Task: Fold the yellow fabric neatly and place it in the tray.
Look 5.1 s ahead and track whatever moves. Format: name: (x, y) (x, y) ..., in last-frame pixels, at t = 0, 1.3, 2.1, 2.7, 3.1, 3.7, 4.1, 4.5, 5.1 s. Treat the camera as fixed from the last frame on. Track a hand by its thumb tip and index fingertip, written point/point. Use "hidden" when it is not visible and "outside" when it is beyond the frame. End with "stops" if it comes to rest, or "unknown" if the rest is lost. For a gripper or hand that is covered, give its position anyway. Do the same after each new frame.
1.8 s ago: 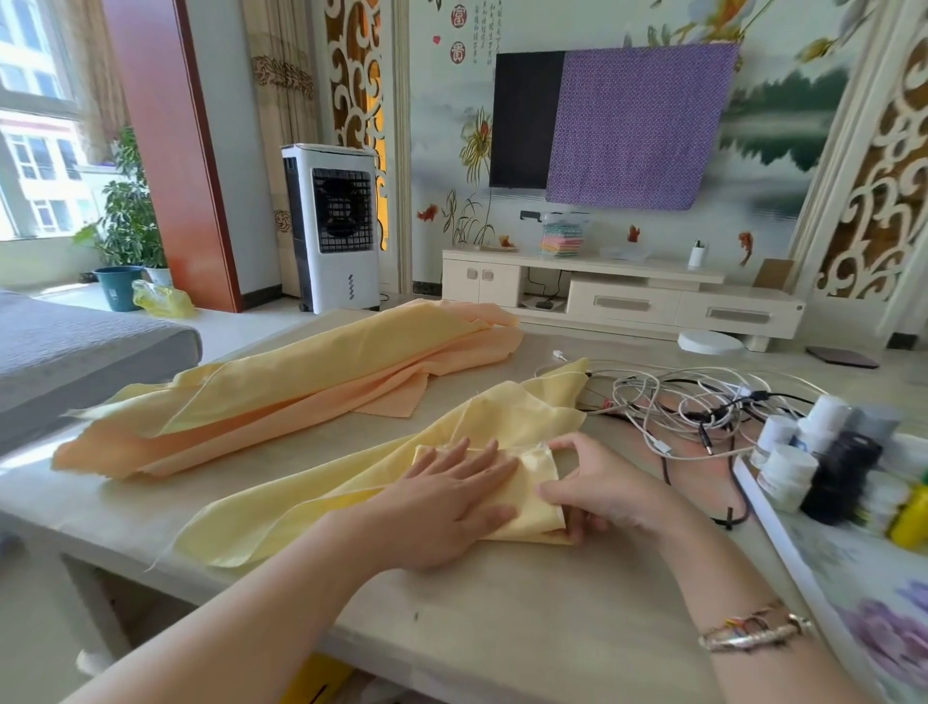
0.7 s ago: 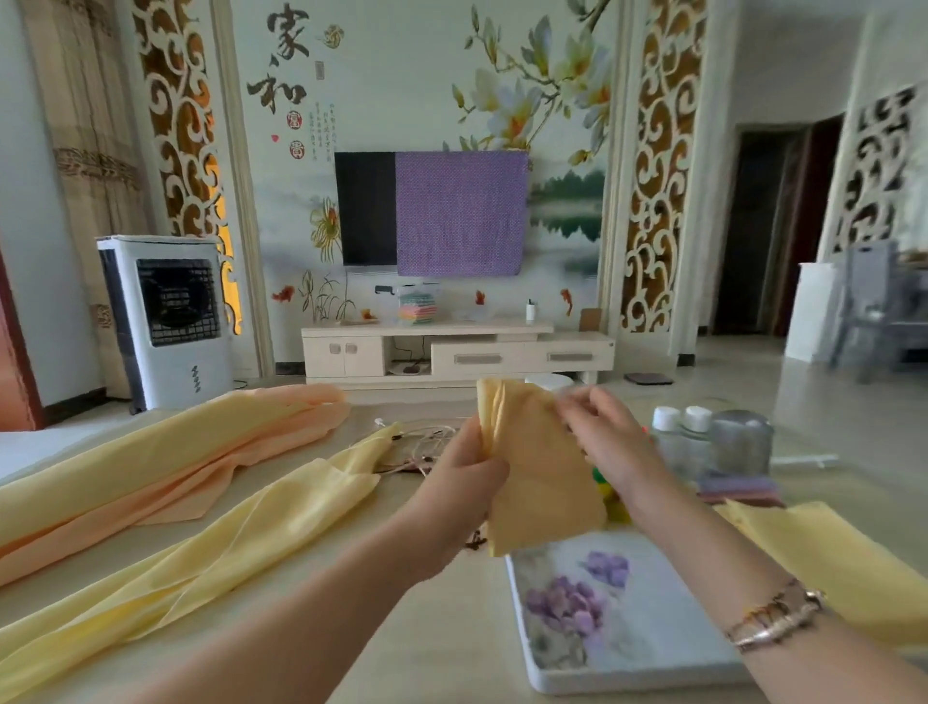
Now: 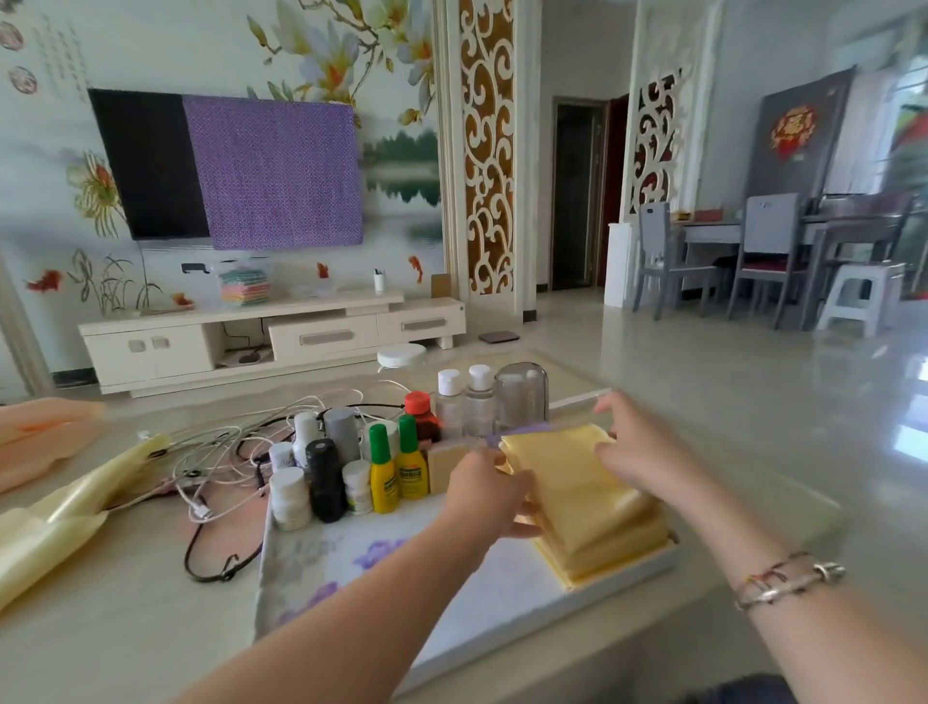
yellow cloth: (51, 525) outside outside outside outside outside outside outside outside
left hand: (527, 478)/(519, 461) outside outside outside outside outside outside outside outside
right hand: (601, 446)/(597, 412) outside outside outside (54, 558)/(36, 546) outside (65, 499)/(51, 507) (58, 571)/(100, 551) (128, 541)/(163, 500)

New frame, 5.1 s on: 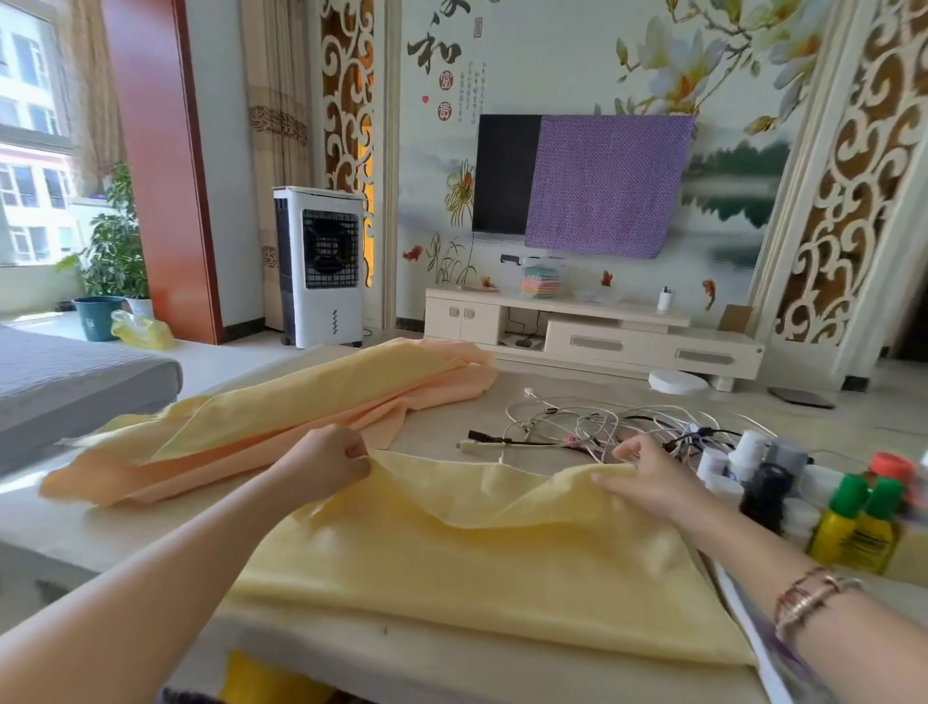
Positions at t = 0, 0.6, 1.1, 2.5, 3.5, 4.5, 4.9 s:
yellow cloth: (486, 559) (503, 546) (506, 549) (489, 547) (487, 526) (455, 505) (423, 505)
left hand: (365, 459)/(362, 467) (378, 444)/(367, 446) (367, 451)/(358, 415) (390, 507)/(379, 519) (395, 473)/(397, 456) (564, 569)/(556, 497) (533, 530)/(537, 511)
right hand: (591, 479)/(613, 458) (659, 498)/(644, 444) (650, 495)/(629, 446) (570, 553)/(575, 545) (569, 490)/(574, 492) (588, 493)/(605, 499) (503, 466)/(505, 474)

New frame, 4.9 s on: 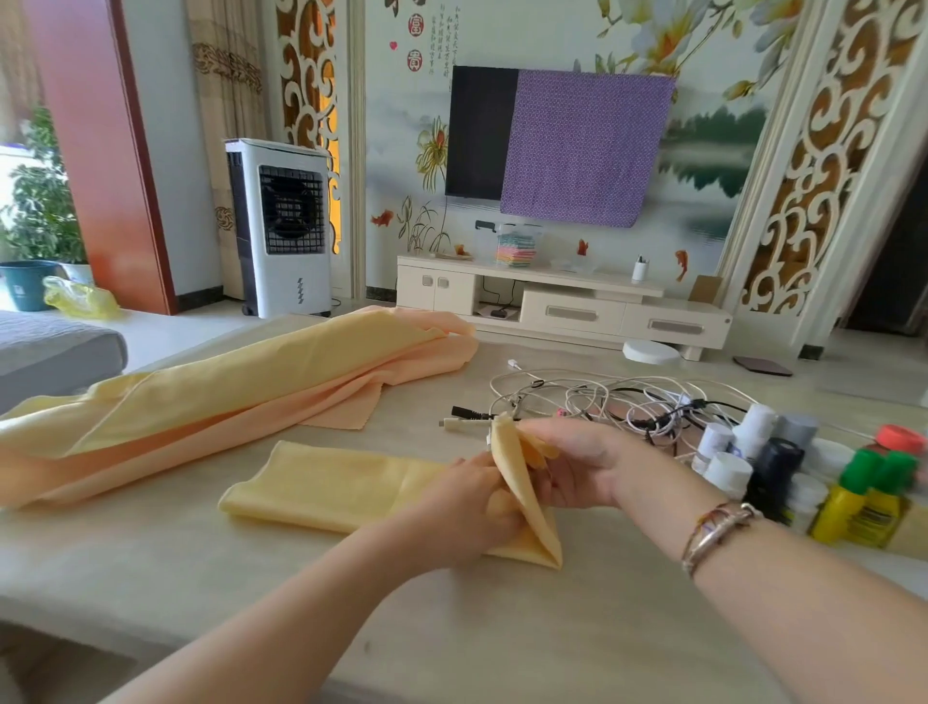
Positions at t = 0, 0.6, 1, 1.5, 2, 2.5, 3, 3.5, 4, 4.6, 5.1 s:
yellow cloth: (406, 494) (422, 501) (392, 502) (382, 497) (392, 478) (491, 515) (500, 516) (573, 465) outside outside outside
left hand: (532, 519)/(533, 495) (419, 484)/(411, 453) (343, 451)/(333, 428) (306, 470)/(266, 446) (373, 411)/(370, 398) (491, 446)/(486, 444) (484, 510)/(483, 461) (601, 515)/(587, 427) outside outside outside
right hand: (495, 448)/(500, 457) (466, 457)/(452, 457) (417, 506)/(414, 466) (403, 522)/(411, 464) (401, 524)/(408, 460) (522, 416)/(525, 449) (530, 482)/(551, 464) (583, 419)/(589, 429) outside outside outside

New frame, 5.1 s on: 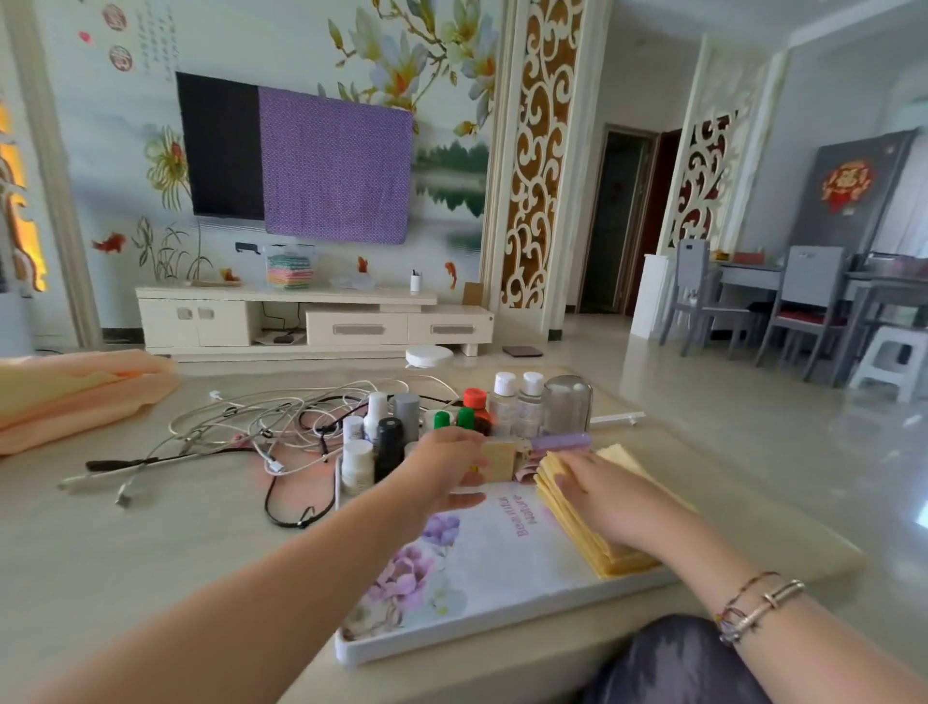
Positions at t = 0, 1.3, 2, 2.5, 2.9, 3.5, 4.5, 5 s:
yellow cloth: (36, 389) outside (4, 533) (50, 524) (66, 543) outside outside (42, 550)
left hand: (477, 450)/(491, 439) outside outside (40, 507)/(53, 509) (4, 395)/outside outside outside outside
right hand: (553, 468)/(548, 454) outside (62, 489)/(48, 491) (115, 566)/(143, 487) (226, 460)/(225, 465) (227, 277)/(193, 245) (254, 469)/(252, 482) (280, 450)/(281, 438)

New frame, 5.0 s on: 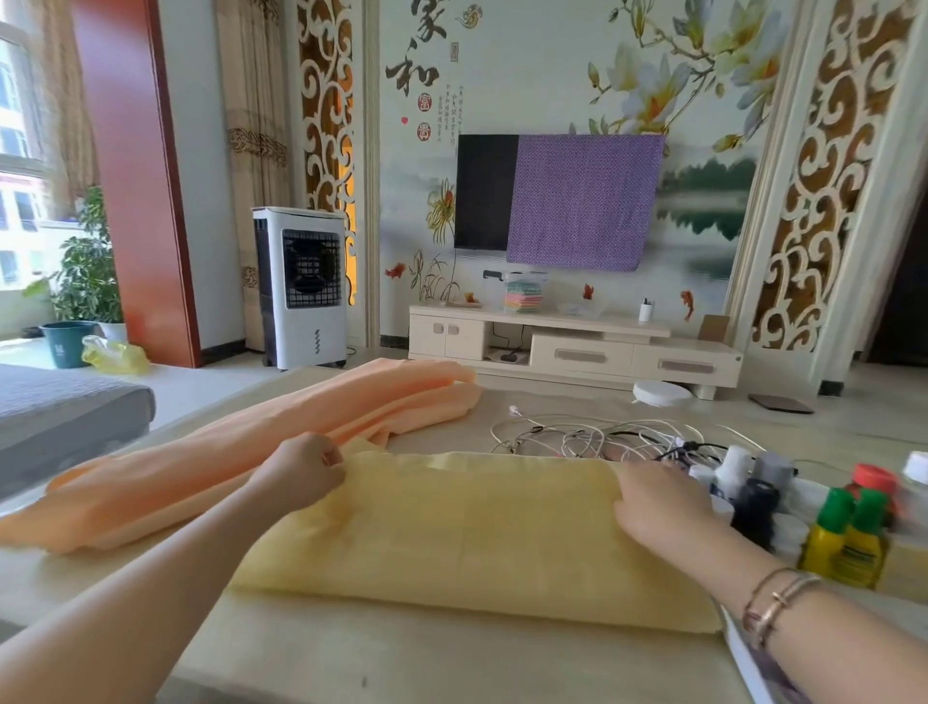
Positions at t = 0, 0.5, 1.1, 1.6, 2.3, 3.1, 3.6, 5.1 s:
yellow cloth: (478, 530) (484, 525) (467, 516) (459, 502) (449, 535) (454, 539) (454, 540) (400, 537)
left hand: (338, 465)/(338, 466) (355, 453)/(354, 419) (423, 589)/(424, 550) (348, 529)/(391, 519) (326, 484)/(327, 491) (325, 477)/(329, 479) (441, 522)/(458, 510) (394, 527)/(391, 494)
right hand: (632, 487)/(622, 473) (612, 466)/(604, 428) (505, 599)/(509, 545) (564, 544)/(536, 540) (554, 501)/(557, 509) (547, 525)/(555, 519) (551, 539)/(567, 514) (433, 501)/(425, 492)

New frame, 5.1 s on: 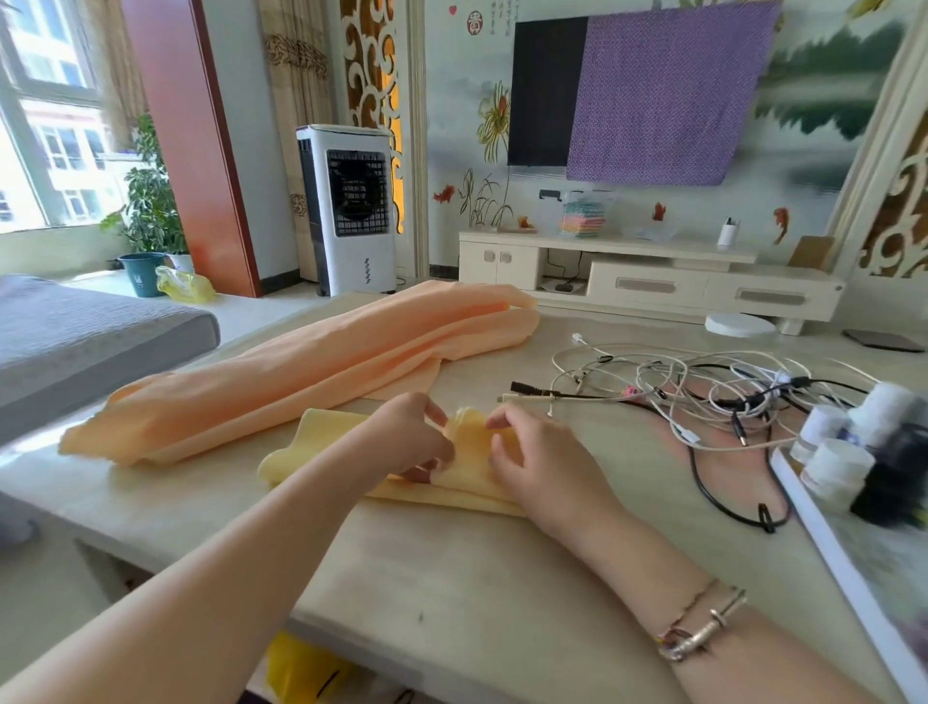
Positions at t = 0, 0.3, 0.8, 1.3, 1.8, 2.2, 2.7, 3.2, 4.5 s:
yellow cloth: (457, 467) (425, 468) (409, 462) (450, 440) (506, 467) (514, 475) (646, 397) outside outside
left hand: (450, 457)/(446, 422) (387, 424)/(372, 401) (338, 432)/(311, 427) (464, 371)/(458, 366) (507, 402)/(503, 408) (518, 484)/(496, 440) (632, 442)/(650, 379) outside (905, 455)/outside
right hand: (493, 431)/(484, 421) (450, 473)/(449, 434) (439, 487)/(442, 439) (467, 456)/(455, 444) (552, 449)/(561, 416) (543, 467)/(584, 481) (629, 353)/(642, 369) outside outside

